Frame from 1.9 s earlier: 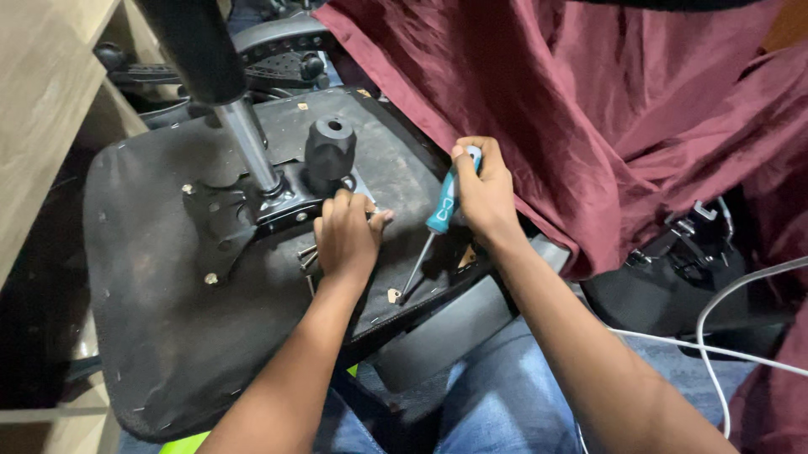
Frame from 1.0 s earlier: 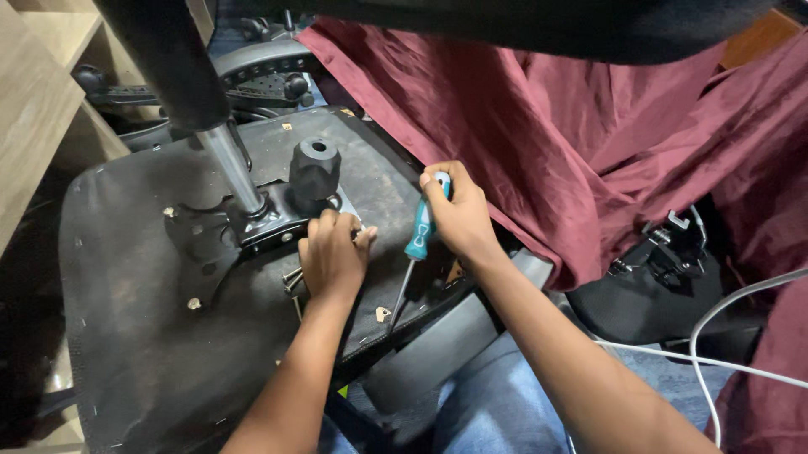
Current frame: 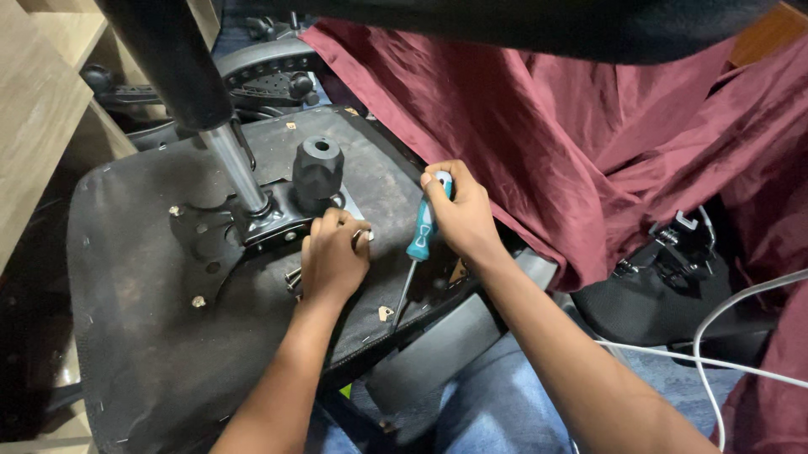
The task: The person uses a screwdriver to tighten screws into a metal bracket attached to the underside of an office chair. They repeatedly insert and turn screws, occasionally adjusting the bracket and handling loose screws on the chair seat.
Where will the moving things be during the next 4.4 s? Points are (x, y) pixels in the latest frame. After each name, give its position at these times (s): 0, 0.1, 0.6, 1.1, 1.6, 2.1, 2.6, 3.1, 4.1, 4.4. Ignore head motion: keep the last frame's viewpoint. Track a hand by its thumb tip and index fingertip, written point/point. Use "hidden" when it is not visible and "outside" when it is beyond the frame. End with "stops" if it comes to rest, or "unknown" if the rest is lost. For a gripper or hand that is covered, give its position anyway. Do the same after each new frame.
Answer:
teal-handled screwdriver: (419, 247) (419, 246) (419, 247) (419, 249) (418, 250) (419, 254) (419, 254) (420, 255) (416, 187) (403, 182)
right hand: (425, 177)/(431, 176) (425, 177)/(429, 177) (425, 178)/(430, 177) (424, 180)/(430, 178) (422, 182)/(427, 183) (421, 186)/(425, 185) (419, 186)/(424, 184) (418, 188)/(425, 184) (447, 141)/(463, 122) (418, 135)/(435, 113)

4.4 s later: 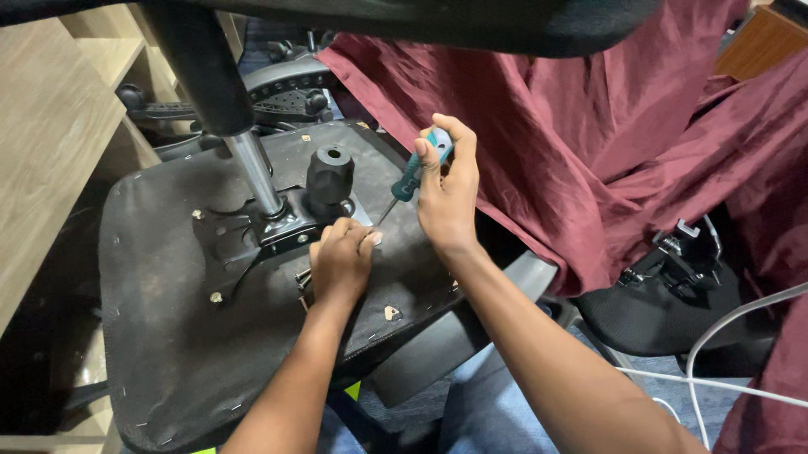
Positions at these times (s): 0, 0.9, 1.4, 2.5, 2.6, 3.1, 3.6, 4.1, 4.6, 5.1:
teal-handled screwdriver: (407, 185) (366, 178) (367, 176) (376, 175) (373, 182) (368, 191) (367, 195) (361, 194) (373, 196) (366, 191)
left hand: (376, 236)/(372, 232) (372, 238)/(364, 231) (374, 242)/(367, 226) (375, 243)/(369, 227) (375, 244)/(369, 229) (374, 248)/(368, 230) stops
right hand: (420, 141)/(435, 120) (363, 156)/(367, 106) (352, 161)/(361, 105) (373, 179)/(376, 123) (357, 185)/(369, 137) (373, 183)/(372, 131) (359, 183)/(372, 140) (372, 184)/(363, 136) (367, 181)/(389, 140) (375, 185)/(380, 134)

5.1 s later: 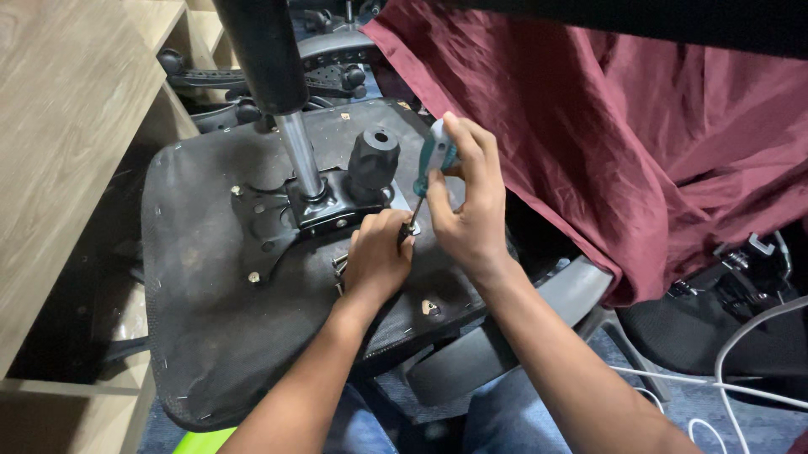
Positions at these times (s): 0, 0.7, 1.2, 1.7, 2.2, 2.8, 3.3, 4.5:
right hand: (432, 174)/(447, 120) (428, 169)/(450, 116) (417, 173)/(450, 125) (426, 175)/(440, 119) (408, 179)/(434, 130) (410, 176)/(435, 127) (427, 175)/(440, 117) (412, 173)/(438, 128)

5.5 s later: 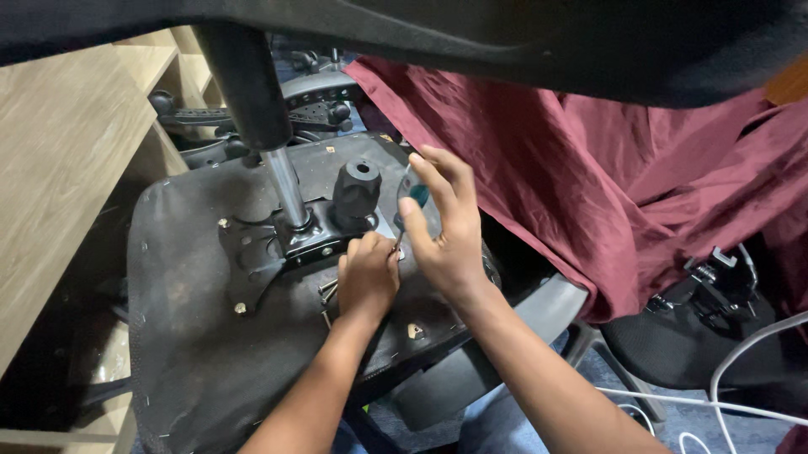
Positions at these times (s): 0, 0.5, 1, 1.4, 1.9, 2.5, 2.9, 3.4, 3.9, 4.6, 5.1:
left hand: (398, 255)/(395, 248) (395, 253)/(390, 214) (402, 209)/(396, 180) (411, 209)/(393, 147) (408, 210)/(401, 174) (400, 223)/(393, 183) (407, 226)/(399, 197) (408, 210)/(402, 182) (400, 211)/(389, 199) (404, 221)/(375, 164) (411, 220)/(395, 171)
right hand: (409, 206)/(416, 165) (404, 199)/(417, 163) (403, 207)/(413, 172) (405, 198)/(413, 164) (400, 206)/(403, 168) (391, 214)/(398, 174) (395, 210)/(407, 174) (403, 206)/(406, 175) (399, 210)/(396, 170) (398, 208)/(405, 173) (422, 196)/(423, 161)

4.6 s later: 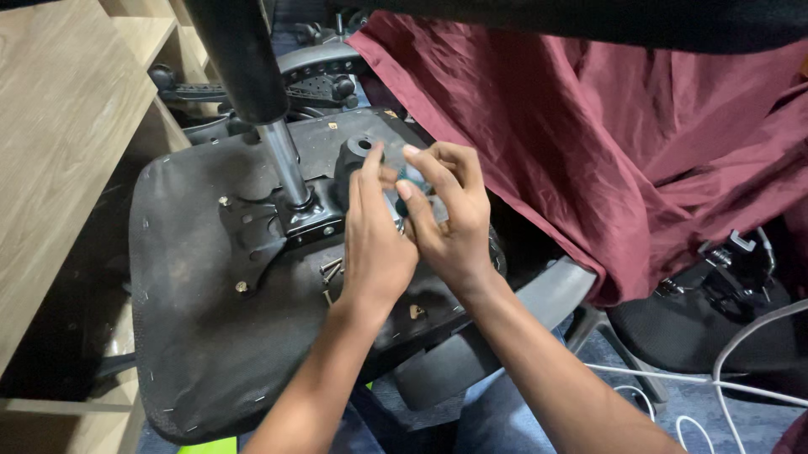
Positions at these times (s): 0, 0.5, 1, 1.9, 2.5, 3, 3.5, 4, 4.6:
teal-handled screwdriver: (407, 187) (413, 192) (414, 186) (471, 245) (467, 256) stops
left hand: (411, 202)/(380, 142) (418, 201)/(401, 149) (419, 197)/(412, 148) (399, 222)/(406, 213) (413, 231)/(396, 222) (421, 229)/(399, 225) (410, 230)/(401, 225) (412, 230)/(403, 229) (409, 228)/(397, 206)
right hand: (405, 187)/(412, 151) (430, 175)/(431, 138) (418, 181)/(431, 140) (517, 170)/(500, 174) (491, 186)/(478, 190) (490, 185)/(476, 190) stops

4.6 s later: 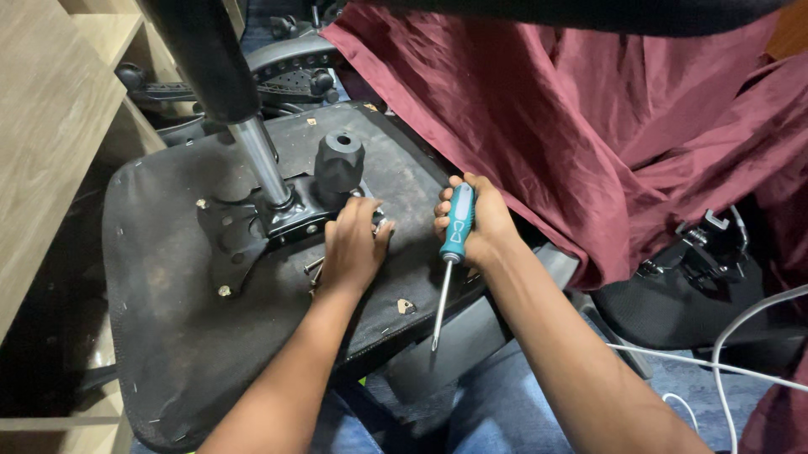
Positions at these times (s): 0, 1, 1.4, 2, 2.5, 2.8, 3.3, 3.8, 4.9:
left hand: (392, 223)/(379, 201) (392, 230)/(382, 214) (387, 230)/(385, 218) (397, 227)/(377, 217) (388, 228)/(382, 210) (394, 226)/(380, 216) (390, 224)/(388, 216) stops

